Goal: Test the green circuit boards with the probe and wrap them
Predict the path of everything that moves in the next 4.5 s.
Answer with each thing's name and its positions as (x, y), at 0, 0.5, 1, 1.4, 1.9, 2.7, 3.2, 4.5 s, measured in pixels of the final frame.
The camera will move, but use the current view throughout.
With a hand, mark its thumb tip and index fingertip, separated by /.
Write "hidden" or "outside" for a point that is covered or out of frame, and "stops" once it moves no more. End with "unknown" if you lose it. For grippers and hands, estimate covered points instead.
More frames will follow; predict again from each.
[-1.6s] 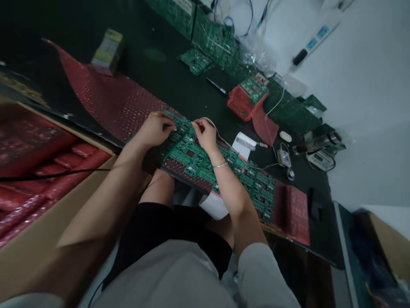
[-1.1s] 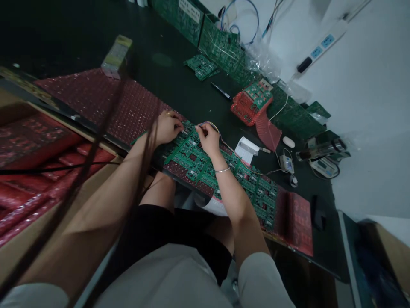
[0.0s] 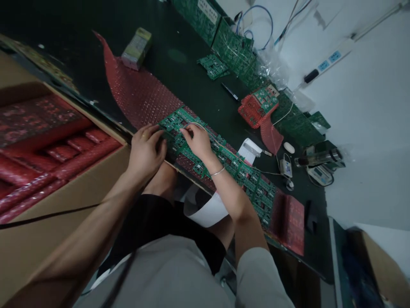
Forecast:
test probe with thin cable: (189, 126) (182, 130) (185, 125) (186, 126) (188, 125) (191, 128) (180, 118) (177, 114)
left hand: (165, 140)/(167, 131) (169, 153)/(171, 140) (213, 196)/(218, 194) (216, 196)/(220, 196) (182, 155)/(182, 157) (171, 143)/(172, 145) (174, 156)/(175, 149) (219, 197)/(221, 197)
right hand: (175, 128)/(182, 133) (170, 133)/(178, 137) (172, 128)/(181, 134) (179, 122)/(183, 135) (176, 128)/(181, 132) (181, 129)/(183, 133) (170, 119)/(171, 123) (168, 119)/(173, 120)

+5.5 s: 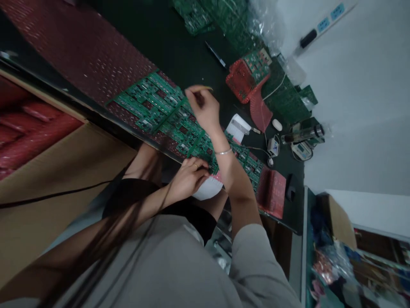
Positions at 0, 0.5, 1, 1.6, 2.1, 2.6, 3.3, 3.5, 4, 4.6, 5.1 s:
test probe with thin cable: (197, 89) (206, 110) (203, 110) (204, 110) (202, 78) (223, 66) stops
red bubble wrap strip with green circuit boards: (186, 130) (186, 130) (186, 130) (186, 130) (186, 130) (186, 130) (264, 175) (262, 176) (240, 160) (226, 149) (241, 160)
left hand: (208, 174)/(207, 177) (134, 73)/(133, 81) (143, 83)/(141, 83) (159, 102)/(150, 88) (156, 96)/(142, 84) unknown
right hand: (187, 91)/(186, 93) (197, 110)/(196, 113) (197, 112)/(196, 114) (196, 111)/(195, 114) (197, 77)/(196, 81) (259, 165)/(264, 161) (284, 200)/(288, 190) (283, 197)/(287, 187) (271, 183)/(268, 179) (262, 186)/(274, 178) (272, 187)/(278, 174)

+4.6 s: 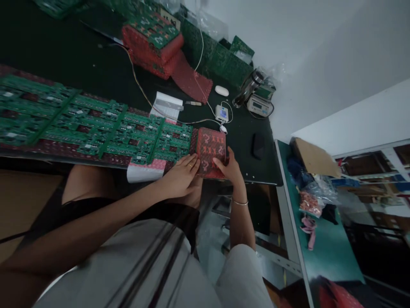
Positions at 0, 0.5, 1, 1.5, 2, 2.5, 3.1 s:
red bubble wrap strip with green circuit boards: (122, 133) (130, 135) (119, 132) (110, 128) (99, 128) (123, 137) (121, 135)
left hand: (198, 184)/(200, 162) (187, 166)/(190, 149) (178, 156)/(178, 140) (169, 153)/(175, 141) (172, 171)/(174, 152) (170, 159)/(173, 142) (153, 149)/(156, 134)
right hand: (214, 158)/(229, 145) (220, 154)/(225, 139) (211, 147)/(212, 133) (186, 147)/(187, 129) (192, 146)/(210, 137) (207, 147)/(211, 131) (172, 140)/(180, 127)

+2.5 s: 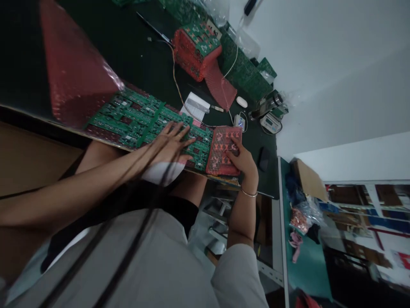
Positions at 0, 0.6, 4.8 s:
red bubble wrap strip with green circuit boards: (160, 128) (157, 126) (136, 125)
left hand: (192, 156)/(196, 141) (180, 144)/(184, 130) (131, 108)/(122, 122)
right hand: (227, 152)/(232, 138) (202, 140)/(208, 130) (141, 118)/(150, 119)

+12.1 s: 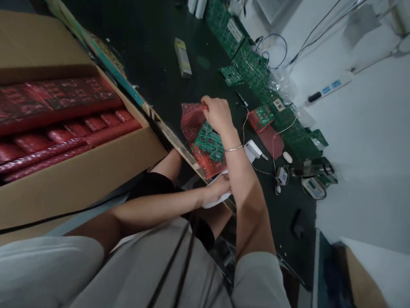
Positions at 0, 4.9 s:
red bubble wrap strip with green circuit boards: (205, 144) (216, 149)
left hand: (249, 182)/(244, 186) (201, 102)/(181, 108)
right hand: (206, 103)/(204, 98) (257, 194)/(262, 194)

